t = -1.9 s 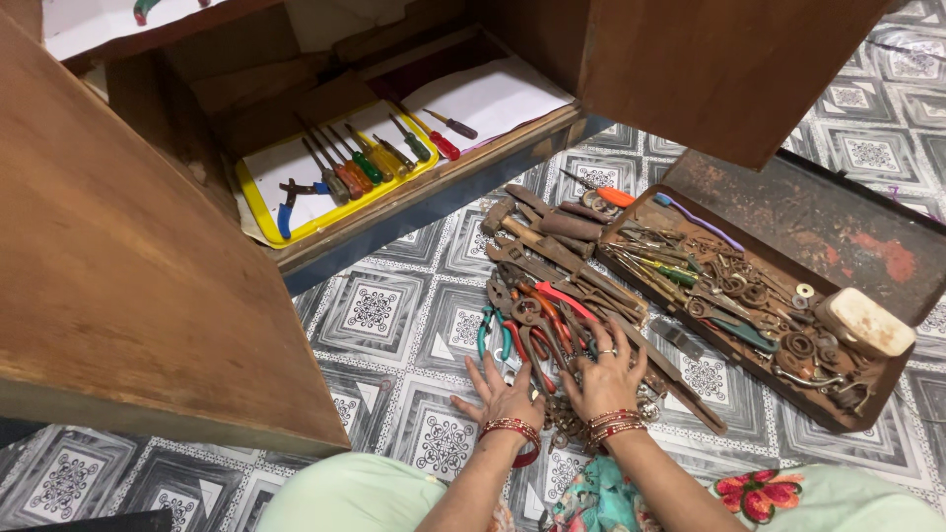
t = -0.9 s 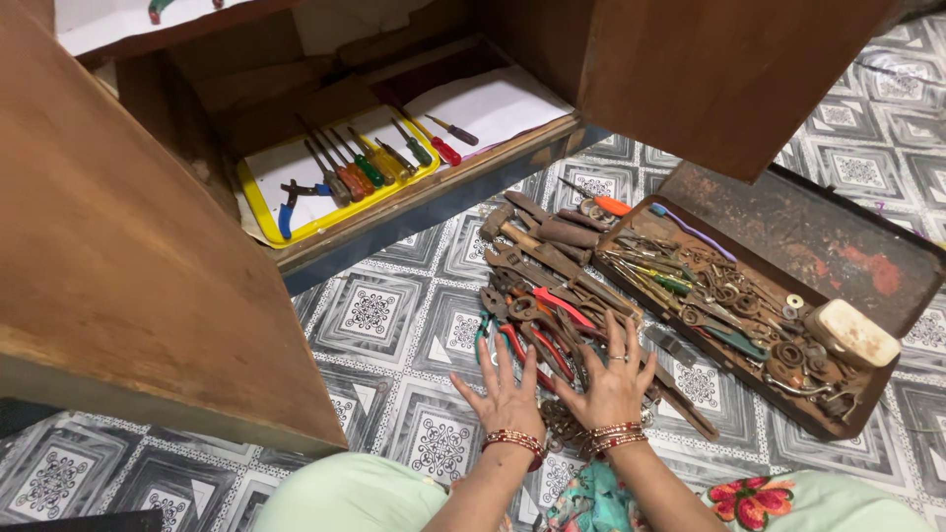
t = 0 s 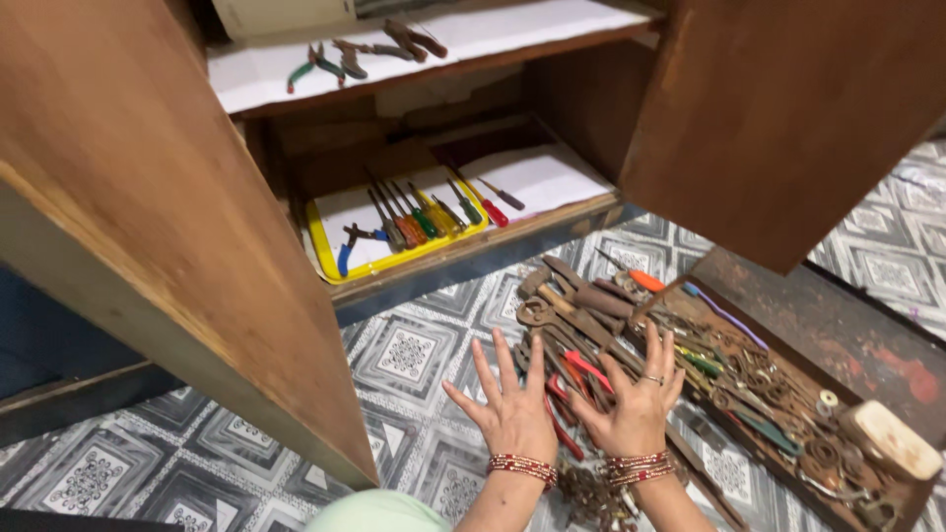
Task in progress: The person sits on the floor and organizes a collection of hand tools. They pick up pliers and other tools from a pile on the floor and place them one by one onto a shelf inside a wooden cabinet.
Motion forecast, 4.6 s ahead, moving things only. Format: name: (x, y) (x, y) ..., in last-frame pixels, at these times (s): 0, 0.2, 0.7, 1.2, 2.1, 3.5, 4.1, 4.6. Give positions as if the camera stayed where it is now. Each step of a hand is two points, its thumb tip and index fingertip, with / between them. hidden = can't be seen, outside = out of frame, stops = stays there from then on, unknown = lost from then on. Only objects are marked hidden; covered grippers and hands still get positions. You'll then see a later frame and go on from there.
rusty metal pincers: (557, 334) (545, 289) (508, 130) (464, 40) (439, 24) hidden hidden hidden
left hand: (532, 396)/(537, 338) (518, 352)/(517, 287) (489, 246)/(472, 174) (476, 179)/(448, 115) (466, 145)/(427, 79) (573, 450)/(552, 389) (570, 472)/(540, 424) (570, 454)/(539, 428)
right hand: (571, 396)/(601, 359) (559, 351)/(591, 312) (525, 192)/(559, 162) (475, 86)/(506, 67) (442, 60)/(478, 47) (578, 432)/(583, 393) (584, 450)/(598, 433) (581, 435)/(593, 432)

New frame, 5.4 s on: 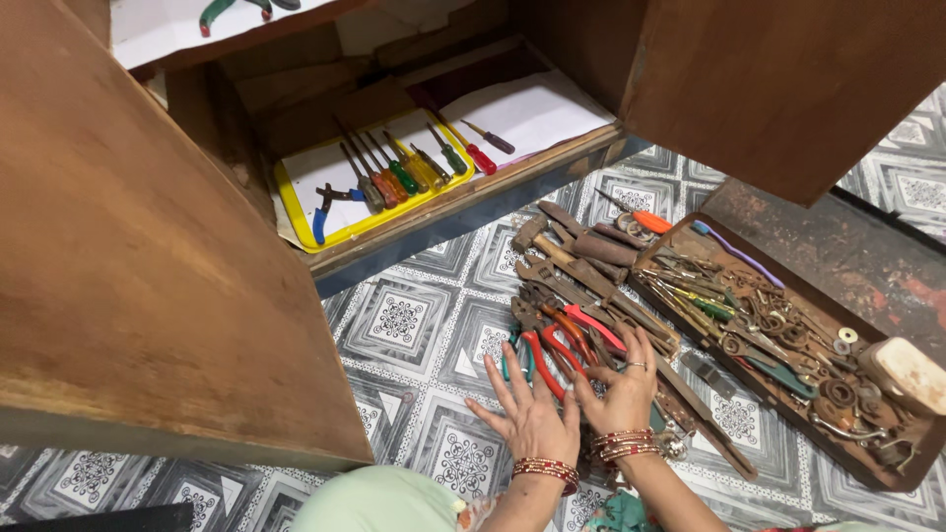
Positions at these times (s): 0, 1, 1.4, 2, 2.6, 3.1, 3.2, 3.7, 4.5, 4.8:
red-handled combination pliers: (541, 340) (536, 140) outside outside outside outside outside outside stops
left hand: (569, 393)/(531, 364) (583, 203)/(533, 176) (524, 7)/(484, 11) outside outside outside outside outside (496, 20)/outside (516, 112)/(489, 62)
right hand: (577, 378)/(586, 372) (591, 190)/(603, 185) outside outside outside outside outside outside (514, 37)/outside (544, 140)/(530, 77)

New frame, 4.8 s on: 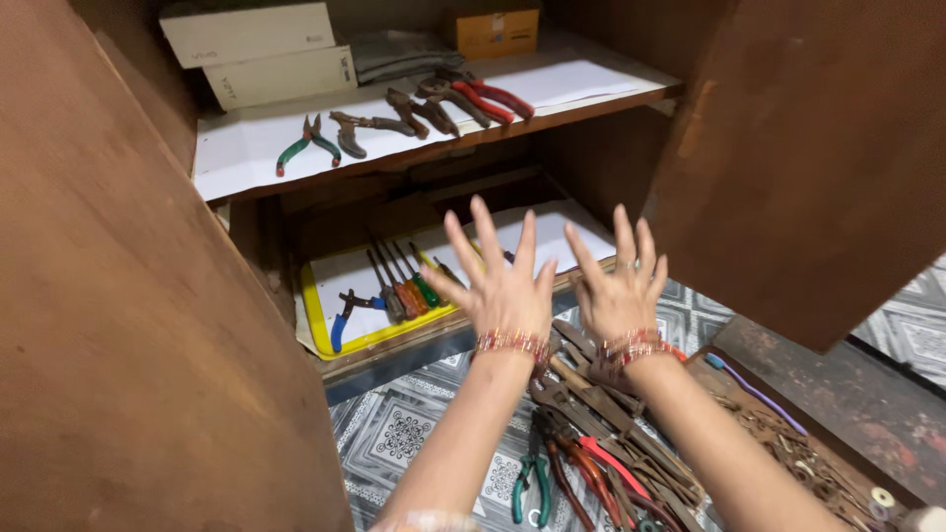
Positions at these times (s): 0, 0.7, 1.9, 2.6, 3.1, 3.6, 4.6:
worn orange-handled pliers: (568, 454) (568, 454) (568, 454) (568, 454) (558, 459) (545, 478) (562, 458)
left hand: (554, 264)/(531, 217) outside/(575, 485) outside/(558, 487) outside/(548, 482) outside/(549, 485) outside/(554, 488) (573, 509)/(590, 465)
right hand: (576, 283)/(567, 230) (611, 521)/(596, 459) outside/(619, 513) (591, 528)/(604, 518) (585, 522)/(595, 520) (587, 520)/(600, 513) (620, 516)/(621, 504)

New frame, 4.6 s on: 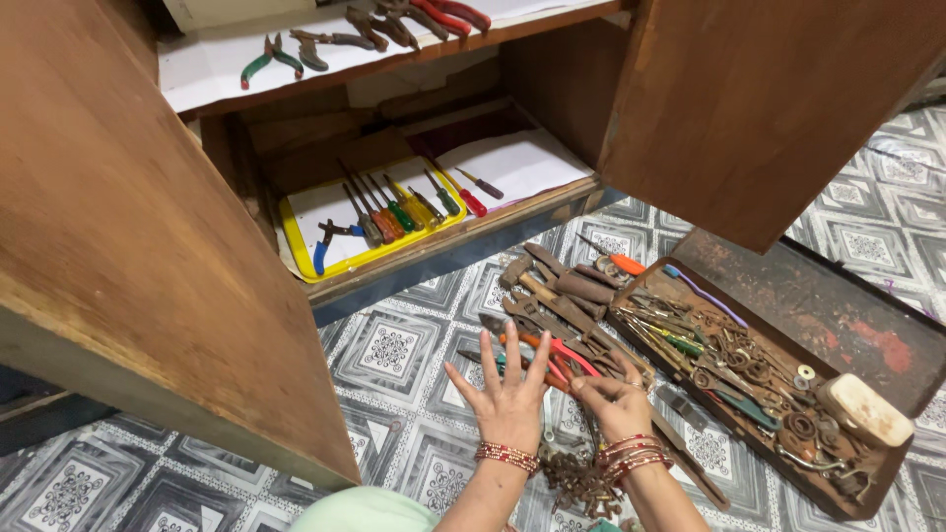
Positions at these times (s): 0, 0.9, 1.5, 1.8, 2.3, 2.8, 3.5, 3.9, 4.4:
worn orange-handled pliers: (529, 346) (528, 6) (506, 0) outside outside outside stops
left hand: (537, 377)/(548, 334) (530, 62)/(539, 3) (502, 45)/outside (489, 38)/outside (522, 51)/outside (494, 66)/(512, 11) (485, 68)/(490, 13) (490, 69)/(485, 19) (510, 153)/(504, 95)
right hand: (580, 386)/(581, 379) (580, 105)/(580, 97) (537, 46)/(543, 52) (526, 48)/(538, 39) (528, 47)/(531, 34) (522, 62)/(520, 24) (520, 71)/(507, 20) (515, 79)/(500, 23) (530, 164)/(514, 107)

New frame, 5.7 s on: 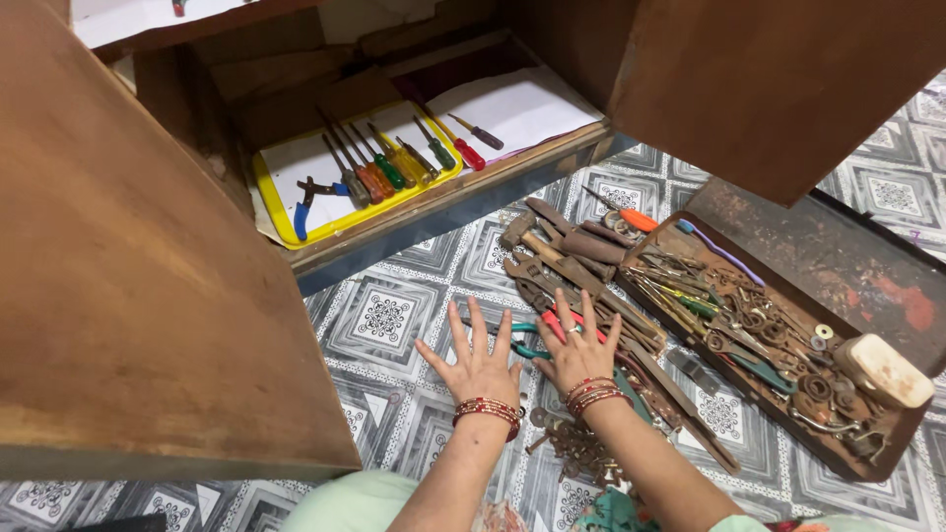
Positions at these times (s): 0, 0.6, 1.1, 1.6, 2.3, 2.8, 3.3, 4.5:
small teal-handled cutters: (513, 335) (513, 335) (513, 335) (514, 360) (517, 360) (514, 346) (501, 208) outside
left hand: (520, 366)/(508, 312) (511, 370)/(499, 312) (509, 375)/(495, 319) (506, 376)/(516, 332) (498, 378)/(524, 335) (493, 358)/(528, 320) (463, 232)/(511, 172) (307, 80)/outside
right hand: (535, 365)/(539, 321) (524, 366)/(541, 334) (518, 367)/(540, 332) (517, 387)/(541, 358) (543, 373)/(548, 342) (544, 346)/(550, 340) (536, 211)/(554, 201) outside

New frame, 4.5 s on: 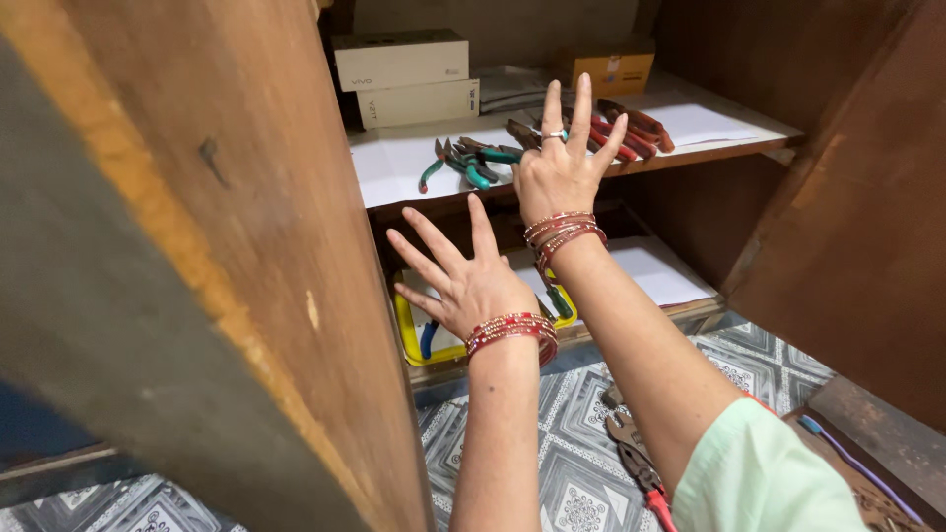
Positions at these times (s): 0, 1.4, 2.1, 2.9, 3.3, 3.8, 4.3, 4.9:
left hand: (500, 256)/(473, 194) (510, 268)/(476, 203) (518, 284)/(493, 215) outside/(608, 495) outside outside outside outside
right hand: (534, 159)/(542, 162) (531, 199)/(502, 172) (573, 251)/(528, 205) outside/(619, 466) outside outside outside outside

